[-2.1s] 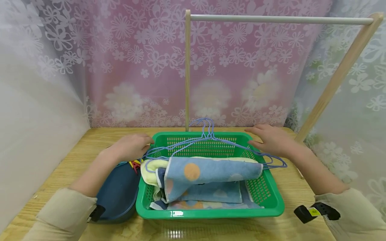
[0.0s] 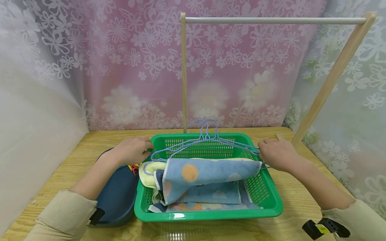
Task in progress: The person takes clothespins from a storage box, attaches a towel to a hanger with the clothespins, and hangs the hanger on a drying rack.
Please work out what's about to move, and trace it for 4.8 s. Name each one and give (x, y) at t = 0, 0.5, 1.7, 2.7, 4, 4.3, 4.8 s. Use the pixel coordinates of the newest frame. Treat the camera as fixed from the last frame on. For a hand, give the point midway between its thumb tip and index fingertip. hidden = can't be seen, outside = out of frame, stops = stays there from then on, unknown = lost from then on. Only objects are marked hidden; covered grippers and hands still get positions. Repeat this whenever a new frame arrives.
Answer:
blue wire hanger: (217, 139) (218, 140) (217, 139) (220, 115) (215, 115) (223, 109) (226, 106)
right hand: (265, 153) (262, 154) (270, 167) (272, 147) (272, 140) (273, 140) (276, 135)

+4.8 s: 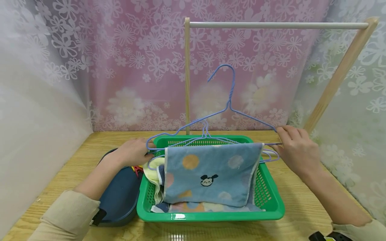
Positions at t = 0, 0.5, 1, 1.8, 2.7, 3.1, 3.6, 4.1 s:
blue wire hanger: (229, 108) (243, 96) (254, 86) (249, 91) (242, 97) (240, 100) stops
blue polka-dot Mickey towel: (210, 173) (213, 165) (215, 159) (213, 163) (212, 167) stops
left hand: (157, 158) (158, 156) (146, 148) (139, 155) (146, 167) (146, 169) (145, 165) (144, 159)
right hand: (278, 138) (284, 130) (293, 127) (290, 130) (285, 134) stops

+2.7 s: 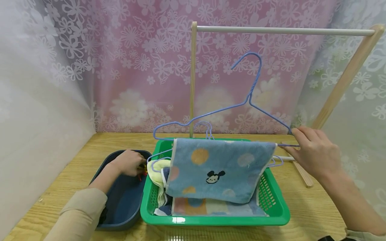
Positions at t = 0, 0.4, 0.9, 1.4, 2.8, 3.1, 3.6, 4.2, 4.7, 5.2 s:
blue wire hanger: (248, 101) (246, 103) (245, 103) (244, 103) (240, 101) stops
yellow clothespin: hidden hidden hidden hidden (135, 133) (139, 134) (139, 134) (139, 134) (142, 130) (142, 126)
left hand: (149, 169) (149, 170) (148, 167) (148, 161) (138, 134) (144, 133) (145, 136) (142, 137) (145, 134) (145, 131)

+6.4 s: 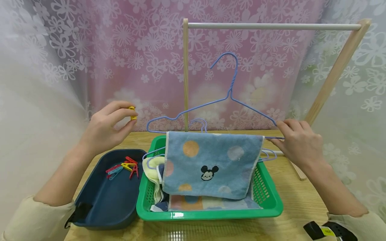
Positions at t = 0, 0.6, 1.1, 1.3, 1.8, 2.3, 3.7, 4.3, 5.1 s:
yellow clothespin: (133, 113) (158, 126) (171, 137) (172, 137) (174, 135) (176, 133) stops
left hand: (141, 120) (166, 127) (177, 134) (179, 135) (178, 136) (179, 139) (167, 135) (139, 142) (141, 155)

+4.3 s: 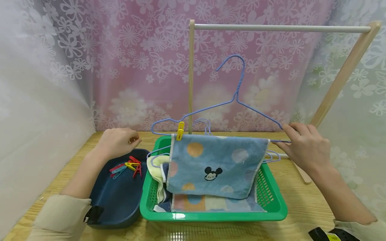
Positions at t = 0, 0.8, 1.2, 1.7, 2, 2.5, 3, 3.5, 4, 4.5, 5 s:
red clothespin: (138, 170) (138, 170) (138, 170) hidden hidden hidden hidden hidden hidden hidden (135, 139)
left hand: (144, 142) (145, 155) (144, 161) (145, 175) (146, 175) (145, 174) (141, 167) (140, 165) (139, 158) (141, 154) (142, 148)

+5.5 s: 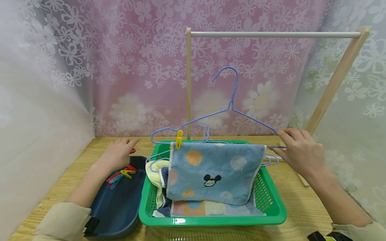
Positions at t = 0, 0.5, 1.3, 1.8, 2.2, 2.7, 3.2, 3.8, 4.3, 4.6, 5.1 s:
blue polka-dot Mickey towel: (213, 173) (212, 172) (212, 172) (212, 173) (212, 173) (211, 173) (211, 172) (211, 173) (213, 174) (217, 183) (218, 182)
red clothespin: (132, 150) (131, 141) (140, 130) (141, 123) (159, 124) (176, 128) (214, 130) (234, 133) hidden hidden hidden
left hand: (137, 147) (136, 137) (145, 125) (145, 118) (162, 124) (183, 128) (219, 129) (241, 129) (261, 138) (266, 148) (264, 143)

